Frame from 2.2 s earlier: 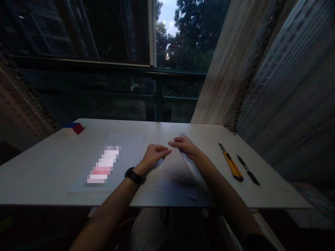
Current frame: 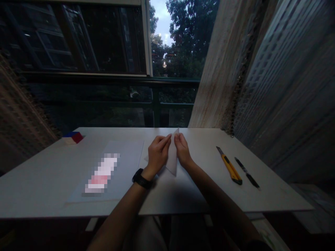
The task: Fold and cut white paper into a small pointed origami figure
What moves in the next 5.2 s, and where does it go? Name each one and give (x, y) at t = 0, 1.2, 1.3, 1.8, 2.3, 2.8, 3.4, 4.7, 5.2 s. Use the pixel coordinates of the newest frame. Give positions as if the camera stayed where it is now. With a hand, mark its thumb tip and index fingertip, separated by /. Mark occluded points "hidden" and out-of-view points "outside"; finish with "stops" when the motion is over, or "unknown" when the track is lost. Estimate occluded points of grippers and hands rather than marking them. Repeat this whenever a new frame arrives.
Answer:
left hand: (170, 142)/(172, 134) (170, 144)/(172, 136) (170, 145)/(173, 137) (168, 146)/(171, 139) stops
right hand: (176, 135)/(174, 140) (177, 135)/(174, 141) (177, 135)/(173, 141) (173, 136)/(173, 137) (173, 135)/(174, 136) (172, 134)/(174, 135) (172, 134)/(174, 135) (171, 133)/(173, 134) (172, 130)/(174, 134)

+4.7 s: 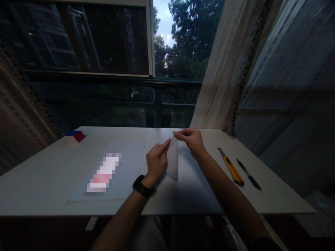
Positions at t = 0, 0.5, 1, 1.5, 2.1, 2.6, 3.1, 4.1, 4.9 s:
left hand: (168, 148)/(171, 140) (169, 148)/(172, 140) (168, 147)/(170, 139) (170, 146)/(172, 138) (168, 146)/(169, 139) (170, 149)/(171, 142) (170, 150)/(172, 143) (167, 151)/(169, 145) (168, 153)/(170, 148)
right hand: (174, 134)/(176, 135) (175, 131)/(176, 134) (173, 139)/(173, 142) (174, 136)/(174, 139) (173, 141)/(173, 144) (173, 136)/(175, 139) (173, 135)/(174, 139) (174, 145)/(174, 149) unknown

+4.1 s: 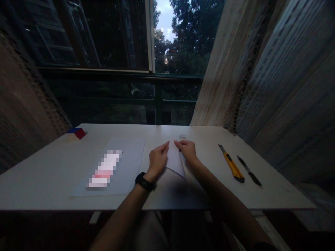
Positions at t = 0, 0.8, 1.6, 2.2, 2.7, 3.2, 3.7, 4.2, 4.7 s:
left hand: (168, 148)/(170, 142) (169, 150)/(171, 144) (168, 150)/(170, 144) (167, 149)/(168, 143) (169, 150)/(168, 143) (166, 149)/(167, 143) (167, 149)/(166, 144) (169, 148)/(169, 152) unknown

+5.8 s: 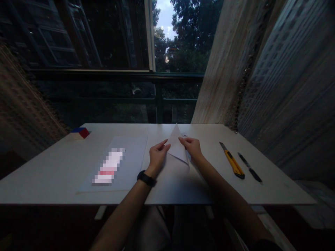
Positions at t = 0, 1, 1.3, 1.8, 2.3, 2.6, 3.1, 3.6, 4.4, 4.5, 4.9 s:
folded white paper sheet: (176, 146) (175, 148) (175, 147) (177, 152) (177, 153) (173, 159) (172, 160) (171, 163) (175, 163) (176, 164) (187, 172)
left hand: (171, 145)/(167, 140) (168, 145)/(166, 140) (167, 144)/(166, 140) (171, 145)/(170, 146) (170, 144)/(170, 147) (167, 140)/(170, 144) (163, 138)/(168, 141) (165, 139)/(168, 143) (166, 140)/(170, 143) (167, 141)/(170, 143) (173, 145)/(173, 148)
right hand: (179, 138)/(180, 144) (178, 142)/(179, 146) (178, 142)/(178, 146) (179, 143)/(181, 148) (179, 144)/(182, 150) (173, 152)/(179, 157) (173, 153)/(181, 158) (179, 159)/(188, 165) (177, 152)/(177, 156) (173, 153)/(178, 159) (188, 162)/(194, 165)

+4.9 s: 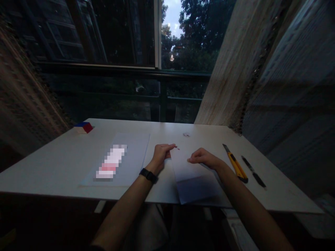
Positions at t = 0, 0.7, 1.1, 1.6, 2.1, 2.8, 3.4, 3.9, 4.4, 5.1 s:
folded white paper sheet: (188, 172) (186, 171) (182, 168) (185, 169) (195, 174) (201, 187) (208, 183) (196, 187) (193, 184) (180, 139)
left hand: (175, 144)/(176, 147) (182, 151)/(181, 153) (178, 149)/(176, 148) (178, 148)/(177, 148) (180, 150)/(178, 153) (191, 174)/(189, 175) (176, 167)/(176, 169) (186, 166)/(183, 166) (181, 167)/(178, 168) (174, 141)/(172, 142)
right hand: (190, 162)/(196, 166) (184, 160)/(192, 165) (191, 168)/(201, 173) (188, 152)/(188, 157) (199, 167)/(206, 169) (193, 177)/(196, 176) (207, 171)/(210, 171) (197, 174)/(199, 174) (200, 170)/(197, 170) (191, 141)/(193, 138)

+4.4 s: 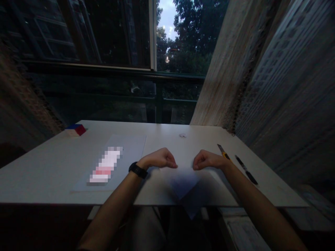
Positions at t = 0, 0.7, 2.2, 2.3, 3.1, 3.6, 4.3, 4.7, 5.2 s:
folded white paper sheet: (189, 185) (176, 141) (180, 159) (180, 159) (179, 159) (176, 154) (170, 141) (169, 142) (165, 138)
left hand: (178, 168)/(175, 169) (171, 142)/(169, 143) (172, 156)/(172, 153) (173, 156)/(173, 152) (172, 156)/(172, 153) (169, 150)/(167, 148) (169, 146)/(167, 149) (173, 150)/(171, 151) (171, 148)/(168, 151)
right hand: (196, 171)/(194, 171) (188, 142)/(189, 139) (183, 158)/(179, 152) (183, 158)/(179, 152) (183, 158)/(180, 153) (183, 153)/(179, 151) (176, 159)/(175, 150) (175, 161)/(174, 150) (172, 161)/(173, 155)

